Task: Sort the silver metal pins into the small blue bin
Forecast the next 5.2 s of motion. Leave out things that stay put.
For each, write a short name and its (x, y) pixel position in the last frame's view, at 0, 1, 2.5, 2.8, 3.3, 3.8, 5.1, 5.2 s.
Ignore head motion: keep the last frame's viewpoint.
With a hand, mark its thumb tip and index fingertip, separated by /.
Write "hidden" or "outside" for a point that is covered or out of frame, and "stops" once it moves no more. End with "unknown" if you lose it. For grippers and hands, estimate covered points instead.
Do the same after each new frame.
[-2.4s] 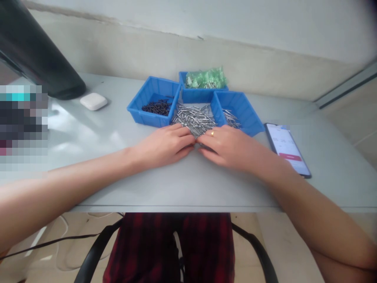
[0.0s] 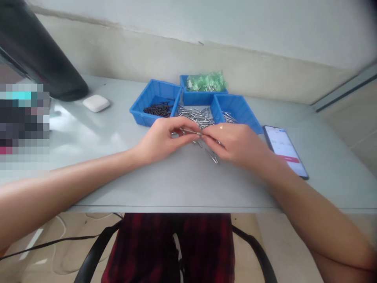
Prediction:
silver metal pin: (196, 134) (198, 134) (198, 140) (200, 144) hidden hidden (200, 136) (203, 137)
left hand: (199, 137)/(200, 132) (196, 141)/(203, 131) (198, 147)/(200, 143) (198, 151)/(197, 153) (195, 156)/(194, 157) (200, 171)/(193, 156) (194, 138)/(197, 140) (194, 136)/(197, 137)
right hand: (205, 139)/(204, 141) (206, 138)/(199, 125) (205, 143)/(202, 145) (204, 145)/(212, 152) (203, 150)/(215, 155) (203, 149)/(215, 154) (206, 139)/(200, 134) (207, 141)/(200, 137)

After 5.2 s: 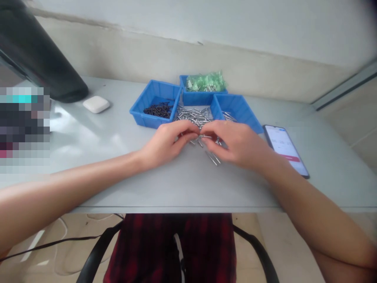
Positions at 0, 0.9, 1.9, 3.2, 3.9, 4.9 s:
left hand: (194, 136)/(198, 137) (195, 135)/(199, 137) (193, 149)/(197, 148) (189, 145)/(199, 146) (188, 146)/(200, 148) (191, 137)/(192, 143)
right hand: (207, 140)/(200, 137) (208, 145)/(204, 148) (212, 126)/(214, 121) (209, 134)/(210, 127) (214, 129)/(214, 120) (204, 141)/(201, 139)

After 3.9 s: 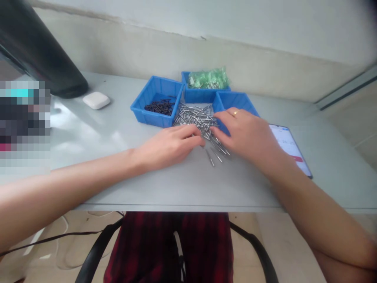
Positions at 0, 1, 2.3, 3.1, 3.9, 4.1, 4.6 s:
silver metal pin: hidden (201, 134) (202, 136) (202, 137) (202, 141) stops
left hand: (189, 144)/(201, 147) (192, 135)/(193, 141) (199, 139)/(201, 136) (198, 139)/(198, 138) (197, 144)/(199, 142) (195, 145)/(197, 144) (194, 147)/(194, 148)
right hand: (216, 128)/(216, 119) (205, 140)/(203, 138) (207, 139)/(205, 142) (206, 141)/(204, 142) (205, 145)/(204, 144) stops

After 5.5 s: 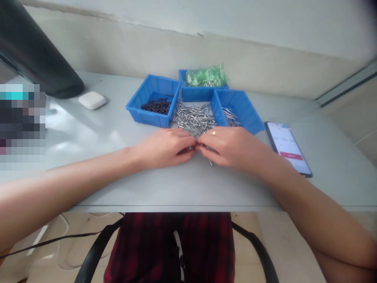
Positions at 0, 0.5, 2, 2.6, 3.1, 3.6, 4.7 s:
silver metal pin: (197, 146) (198, 141) (196, 132) (197, 133) (197, 136) (199, 139) (199, 141)
left hand: (193, 151)/(188, 154) (194, 144)/(195, 144) (191, 140)/(191, 141) (191, 142)/(192, 142) (195, 144)/(192, 144) (194, 146)/(191, 146) (193, 148)/(189, 151)
right hand: (202, 148)/(205, 149) (204, 142)/(202, 144) (205, 137)/(196, 127) (205, 138)/(200, 136) (204, 140)/(201, 139) (204, 142)/(200, 140) (204, 144)/(200, 142)

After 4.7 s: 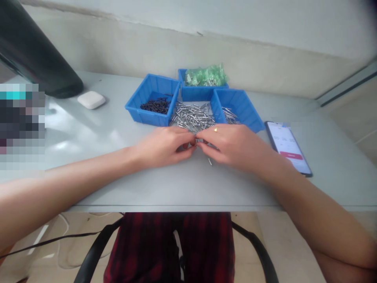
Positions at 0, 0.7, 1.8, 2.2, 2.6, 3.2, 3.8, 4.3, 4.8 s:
silver metal pin: (199, 141) (199, 139) (193, 133) (193, 136) (192, 138) (193, 139) (196, 138) (196, 143) (195, 146)
left hand: (193, 148)/(189, 151) (192, 147)/(189, 149) (191, 137)/(193, 134) (188, 139)/(191, 138) (188, 143)/(192, 141) (189, 143)/(190, 144) (189, 144)/(188, 144) (188, 147)/(185, 150) (189, 150)/(184, 152)
right hand: (203, 143)/(199, 142) (203, 143)/(200, 141) (201, 143)/(201, 144) (204, 143)/(191, 136) (204, 146)/(195, 144) (204, 144)/(198, 143) (205, 143)/(200, 141) (203, 147)/(202, 147) (202, 148)/(206, 150)

